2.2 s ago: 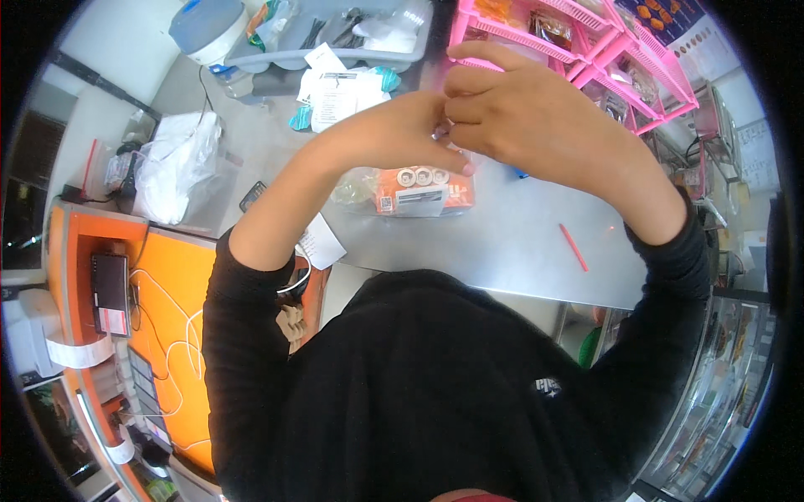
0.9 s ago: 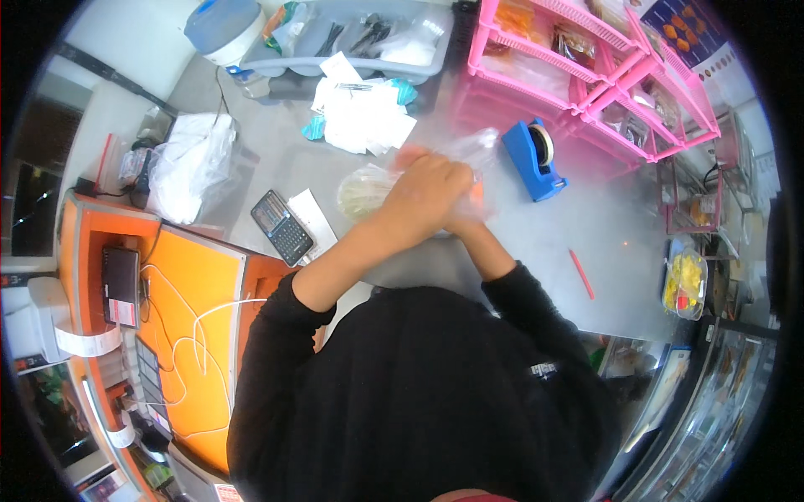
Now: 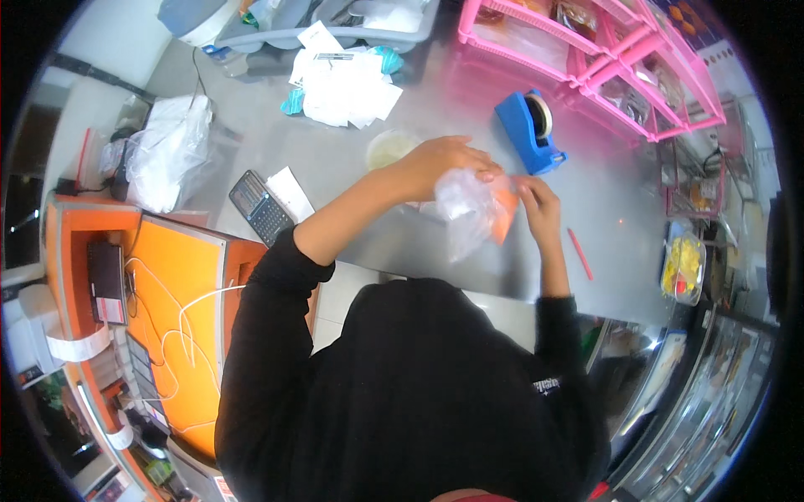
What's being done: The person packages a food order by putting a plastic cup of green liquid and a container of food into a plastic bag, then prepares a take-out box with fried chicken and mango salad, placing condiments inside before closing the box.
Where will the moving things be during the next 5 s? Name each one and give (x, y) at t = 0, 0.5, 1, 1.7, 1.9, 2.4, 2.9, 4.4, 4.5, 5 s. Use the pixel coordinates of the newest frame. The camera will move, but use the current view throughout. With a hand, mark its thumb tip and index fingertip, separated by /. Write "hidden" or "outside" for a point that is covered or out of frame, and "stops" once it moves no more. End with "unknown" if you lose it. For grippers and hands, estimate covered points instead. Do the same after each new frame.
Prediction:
clear plastic bag with food box and cup: (462, 203) (398, 190) (246, 235) (190, 269) (187, 271) (180, 269) (178, 268) (164, 278) stops
small bag tie: hidden hidden hidden hidden hidden (244, 6) (146, 230) (151, 260) stops
left hand: (472, 187)/(493, 173) (414, 176)/(410, 143) (205, 217)/(196, 201) (156, 266)/(156, 252) (156, 270)/(152, 258) (153, 267)/(147, 254) (154, 255)/(149, 235) (142, 258)/(150, 247) (140, 260)/(148, 247) (140, 263)/(148, 255)
right hand: (514, 188)/(511, 182) (474, 177)/(473, 165) (303, 163)/(302, 152) (253, 22)/(254, 19) (262, 31)/(267, 31) (240, 8)/(240, 8) (147, 226)/(143, 223) (148, 260)/(152, 241) (148, 260)/(151, 242) (147, 260)/(145, 245)

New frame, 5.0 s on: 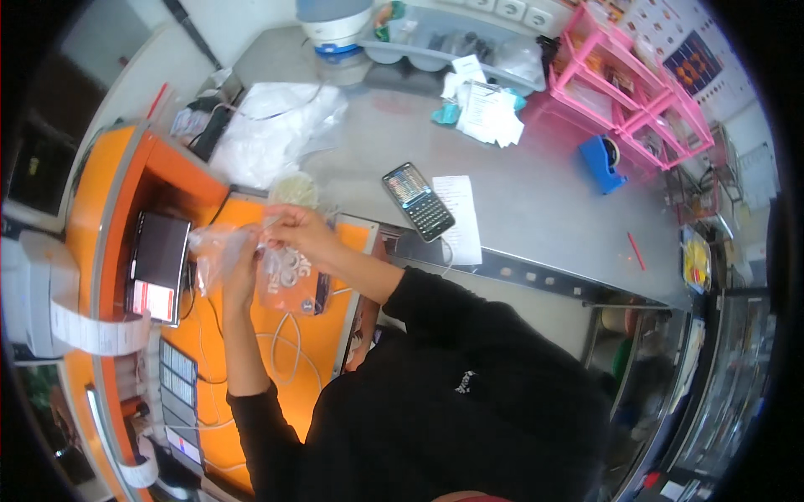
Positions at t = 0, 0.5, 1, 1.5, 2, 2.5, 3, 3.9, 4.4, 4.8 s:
clear plastic bag with food box and cup: (284, 254) (291, 250) (283, 257) (267, 289) (323, 416) outside (66, 440) (95, 467) hidden hidden
long printed receipt: hidden hidden hidden hidden hidden hidden (171, 495) (171, 495) outside (177, 487)
left hand: (252, 231)/(260, 225) (259, 238)/(256, 235) (264, 242)/(253, 241) (215, 262)/(254, 245) (273, 416)/(304, 346) (288, 475)/(317, 431) outside outside (201, 486)/(197, 486) (184, 497)/(183, 491)
right hand: (270, 225)/(265, 210) (277, 235)/(277, 234) (272, 235)/(266, 231) (227, 208)/(250, 217) (244, 467)/(316, 416) outside unknown

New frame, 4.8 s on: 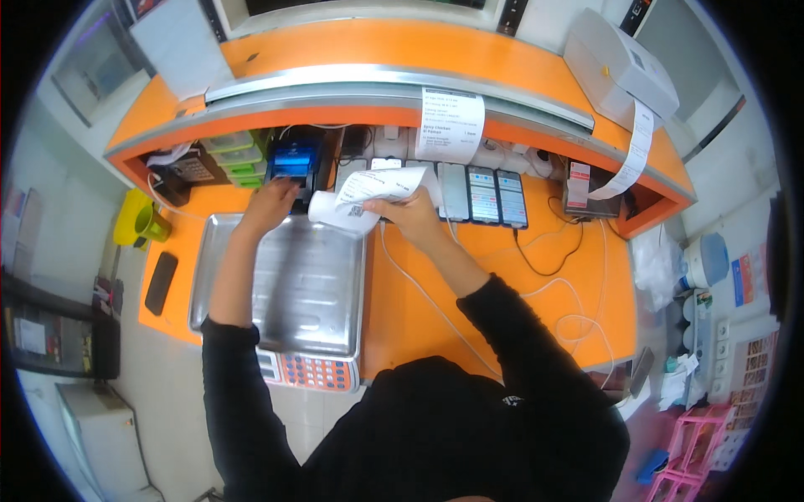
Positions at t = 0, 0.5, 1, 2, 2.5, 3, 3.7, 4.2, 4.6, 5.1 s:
long printed receipt: (383, 188) (397, 317) (456, 354) (493, 166) (473, 130) (482, 113) (482, 113) hidden hidden hidden
short order slip with black stripes: hidden hidden (369, 352) (400, 310) (385, 397) outside outside outside outside hidden
left hand: (301, 178)/(298, 174) (416, 307)/(412, 292) (419, 340)/(416, 340) (411, 310)/(412, 300) (378, 395)/(377, 386) outside outside outside outside unknown
right hand: (372, 203)/(368, 185) (450, 285)/(451, 255) (467, 352)/(472, 333) (529, 114)/(520, 102) (512, 125)/(520, 115) (587, 193)/(591, 183) (407, 394)/(402, 387) outside unknown

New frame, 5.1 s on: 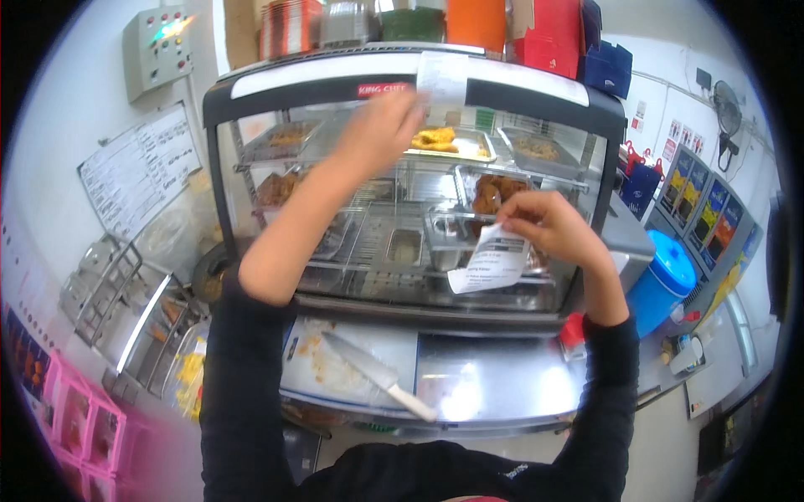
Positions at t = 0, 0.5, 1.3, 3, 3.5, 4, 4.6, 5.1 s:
short order slip with black stripes: (492, 260) (456, 91) hidden (419, 72) hidden hidden hidden hidden
white order ticket: (442, 78) (384, 94) (449, 74) (367, 75) hidden hidden hidden hidden
red take-out box with white interior: (549, 38) (549, 38) (549, 38) hidden (723, 327) (634, 408) (524, 379) (523, 380)
left hand: (415, 112)/(421, 97) (405, 60)/(402, 47) outside unknown
right hand: (504, 224)/(500, 219) (463, 52)/(459, 47) (478, 67)/(463, 57) unknown

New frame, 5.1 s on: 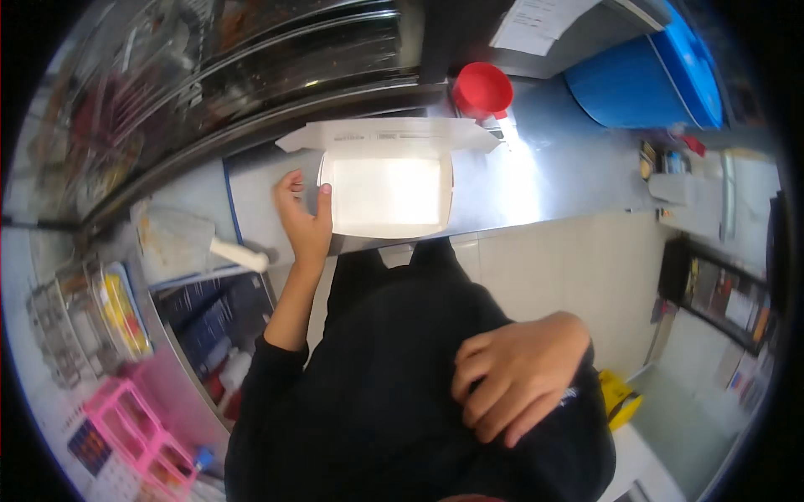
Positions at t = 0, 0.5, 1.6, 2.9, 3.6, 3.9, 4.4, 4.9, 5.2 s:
red take-out box with white interior: (387, 182) (377, 179) (366, 167) stops
round blue bucket lid: (691, 69) (691, 69) (665, 44) (726, 247) (671, 46) (693, 56) stops
paper-wrapped rice portion: hidden hidden hidden (618, 75) (255, 165) (393, 279) (440, 180) (413, 178) (420, 168)
left hand: (322, 187)/(300, 168) (405, 183)/(420, 159) (401, 224)/(399, 205) (626, 77)/(609, 61) (202, 263)/(144, 179) (408, 282)/(342, 259) (365, 235)/(356, 214) (379, 215)/(374, 198) (271, 233)/(265, 210)
right hand: (511, 438)/(490, 431) (586, 396)/(558, 395) (677, 26)/(677, 11) (742, 257)/(747, 242) unknown

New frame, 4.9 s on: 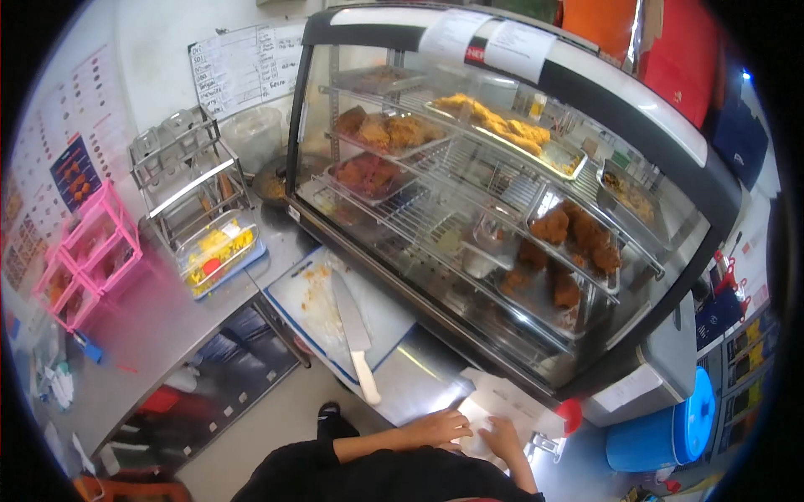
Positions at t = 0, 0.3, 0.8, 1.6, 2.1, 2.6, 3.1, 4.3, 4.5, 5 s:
small green condiment packet: hidden hidden hidden hidden hidden hidden (249, 143) (342, 382) (464, 417) (487, 418)
left hand: (461, 442)/(470, 431) (402, 392)/(415, 379) (444, 422)/(454, 416) (187, 322)/(189, 322) (163, 334)/(163, 337) (174, 331)/(175, 331) (170, 330)/(170, 329) (344, 370)/(356, 366) (432, 405)/(442, 396) (452, 411)/(468, 388)
right hand: (477, 428)/(488, 417) (476, 435)/(499, 418) (476, 437)/(498, 425) (272, 250)/(276, 244) (258, 131)/(260, 131) (244, 147)/(254, 142) (250, 128)/(247, 127) (354, 403)/(350, 383) (475, 432)/(478, 421) (473, 442)/(502, 426)

